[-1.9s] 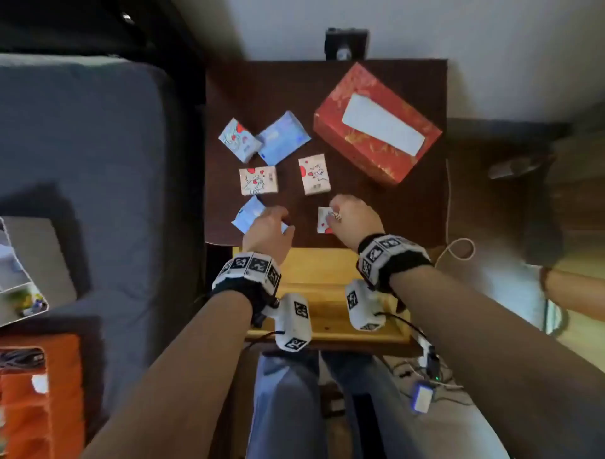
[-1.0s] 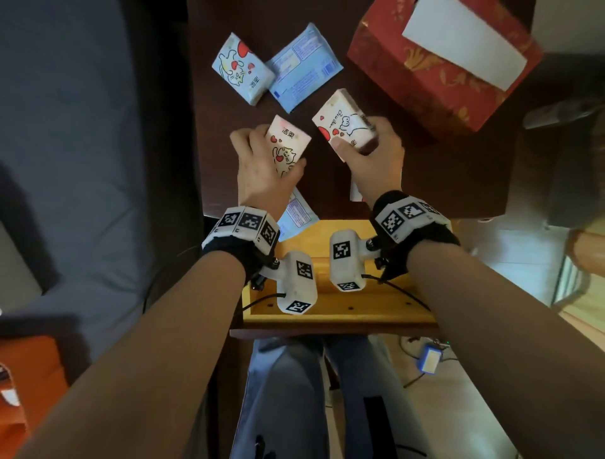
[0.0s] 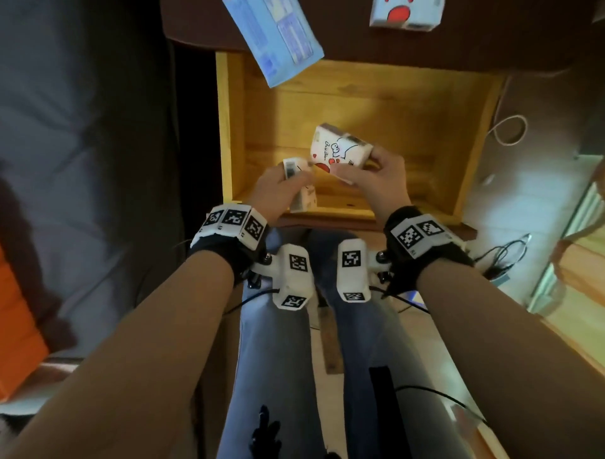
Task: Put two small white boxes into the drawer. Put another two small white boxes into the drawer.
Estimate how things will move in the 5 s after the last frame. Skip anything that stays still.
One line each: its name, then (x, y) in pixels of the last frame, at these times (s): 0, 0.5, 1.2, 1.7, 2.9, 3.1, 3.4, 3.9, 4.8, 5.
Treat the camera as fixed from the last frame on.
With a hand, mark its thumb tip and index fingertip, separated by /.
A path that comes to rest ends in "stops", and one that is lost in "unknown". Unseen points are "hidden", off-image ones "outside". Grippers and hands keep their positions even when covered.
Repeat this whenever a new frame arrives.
small pinkish-white tissue box: (300, 183) (282, 163) (257, 165) stops
small pinkish-white tissue box: (339, 151) (324, 161) (312, 171) (280, 174) (287, 176) stops
small bluish-white tissue box: (406, 12) (406, 12) (406, 12) (406, 12) (406, 12) (406, 12) outside outside outside outside
left hand: (312, 171)/(314, 176) (280, 150)/(271, 145) (248, 146)/(247, 141) (225, 152)/(219, 145) (322, 99)/(333, 97) (350, 34)/(351, 20) outside outside outside outside
right hand: (331, 168)/(343, 159) (324, 163)/(340, 150) (316, 171)/(323, 150) (285, 169)/(276, 147) (402, 64)/(414, 56) (417, 14)/(440, 7) outside outside outside outside

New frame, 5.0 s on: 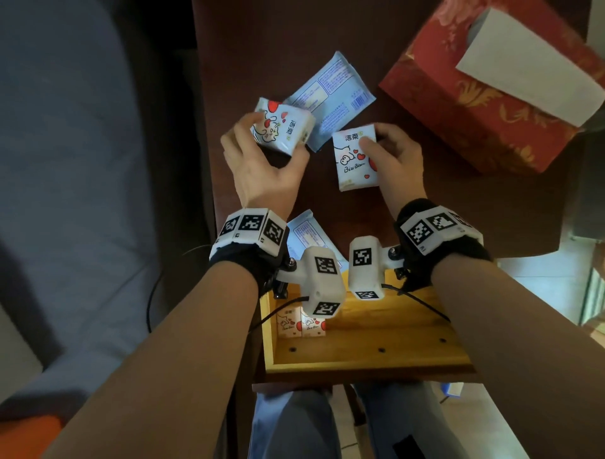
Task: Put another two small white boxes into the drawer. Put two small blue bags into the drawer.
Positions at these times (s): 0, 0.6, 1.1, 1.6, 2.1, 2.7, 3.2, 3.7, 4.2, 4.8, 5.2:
small bluish-white tissue box: (356, 158) (397, 205) (423, 281) (379, 318) (375, 305) (361, 317) stops
small bluish-white tissue box: (283, 126) (358, 214) (384, 287) (348, 316) (339, 307) (337, 318) stops
small blue wet-wipes bag: (310, 237) (310, 237) (310, 237) (310, 237) (310, 237) (310, 237) (310, 237) (310, 237) (316, 243) (357, 226) (366, 200)
left hand: (303, 148)/(266, 121) (335, 181)/(344, 227) (391, 276)/(387, 303) (358, 318)/(337, 301) (335, 298)/(335, 285) (313, 312)/(324, 295) (317, 323)/(323, 301) (303, 307)/(316, 294) (307, 275)/(308, 233) (364, 242)/(343, 233) (359, 205)/(350, 188)
right hand: (360, 139)/(361, 129) (403, 187)/(392, 171) (431, 265)/(419, 249) (383, 309)/(386, 294) (384, 297)/(386, 288) (376, 301)/(364, 291) (374, 312)/(366, 290) (365, 287)/(357, 282) (342, 246)/(337, 255) (376, 210)/(376, 222) (386, 229)/(386, 207)

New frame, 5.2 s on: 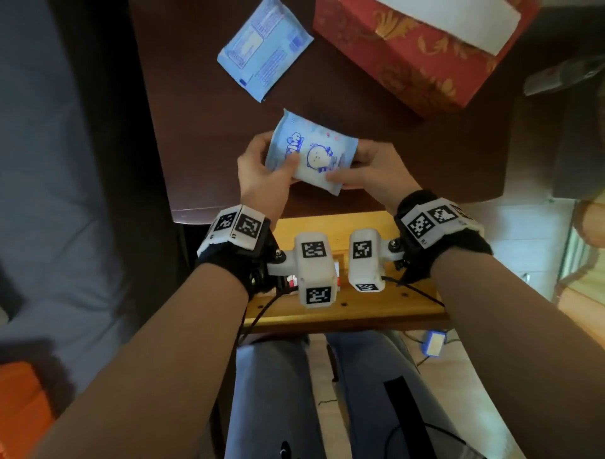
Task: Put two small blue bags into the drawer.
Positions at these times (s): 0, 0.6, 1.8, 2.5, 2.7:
small blue wet-wipes bag: (312, 152) (342, 115) (342, 165) (334, 208) (334, 229)
small blue wet-wipes bag: (265, 49) (261, 43) (300, 154) (296, 206) (311, 249)
left hand: (297, 153)/(287, 136) (297, 92)/(288, 45) (299, 182)/(283, 163) (303, 246)/(301, 237) (319, 283)/(316, 269)
right hand: (325, 177)/(328, 156) (342, 114)/(346, 99) (338, 176)/(339, 160) (330, 223)/(332, 205) (334, 245)/(334, 232)

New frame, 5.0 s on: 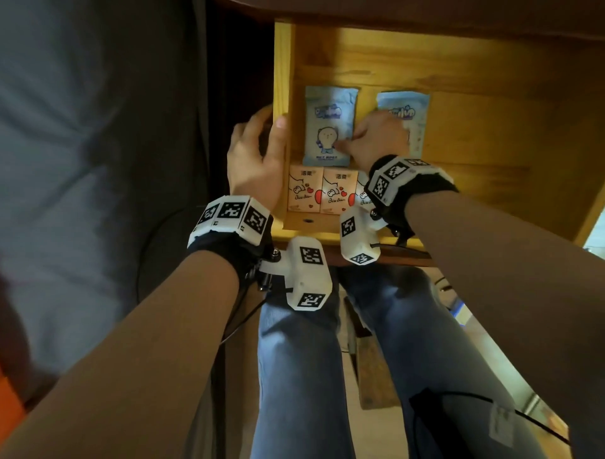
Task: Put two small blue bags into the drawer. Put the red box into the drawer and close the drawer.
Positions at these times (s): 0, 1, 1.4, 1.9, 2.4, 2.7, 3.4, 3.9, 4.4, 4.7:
small blue wet-wipes bag: (405, 121) (397, 131) (369, 131) (366, 130) (367, 124) stops
left hand: (279, 119)/(272, 106) (276, 120)/(271, 103) (276, 121)/(271, 103) (277, 119)/(271, 100) (339, 94)/(330, 89) (519, 32)/(495, 69) outside outside outside outside
right hand: (325, 141)/(352, 140) (389, 142)/(420, 143) (366, 141)/(395, 136) (363, 141)/(391, 136) (412, 150)/(421, 136) (511, 127)/(503, 119) outside outside outside outside

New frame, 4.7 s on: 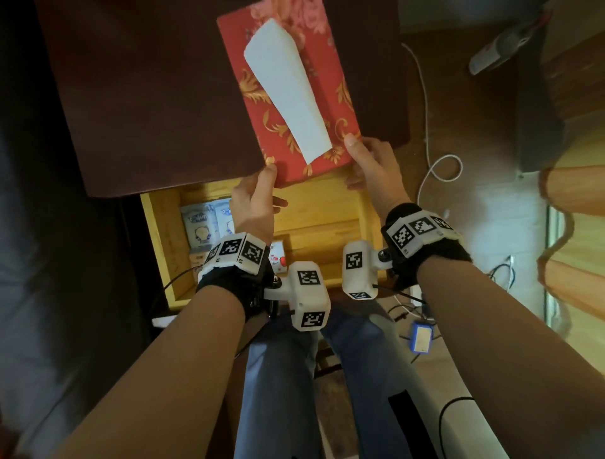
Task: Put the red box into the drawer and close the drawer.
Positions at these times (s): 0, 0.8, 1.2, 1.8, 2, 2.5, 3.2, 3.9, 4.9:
red floral tissue box: (288, 92) (316, 249) (322, 261) (330, 221) (338, 221) (341, 226) (332, 246) stops
yellow wooden drawer: (274, 237) (274, 237) (274, 237) (274, 237) (274, 237) (274, 237) (266, 227) (259, 214) (262, 177)
left hand: (274, 165)/(281, 174) (326, 266)/(289, 239) (326, 258)/(295, 245) (331, 234)/(296, 227) (340, 238)/(303, 225) (336, 244)/(308, 230) (313, 291)/(296, 282) (296, 271)/(285, 281) (233, 207)/(231, 214)
right hand: (344, 132)/(346, 141) (350, 287)/(343, 259) (354, 266)/(354, 270) (376, 234)/(377, 239) (376, 231)/(376, 239) (375, 234)/(378, 242) (339, 288)/(343, 278) (328, 268)/(334, 261) (296, 198)/(309, 201)

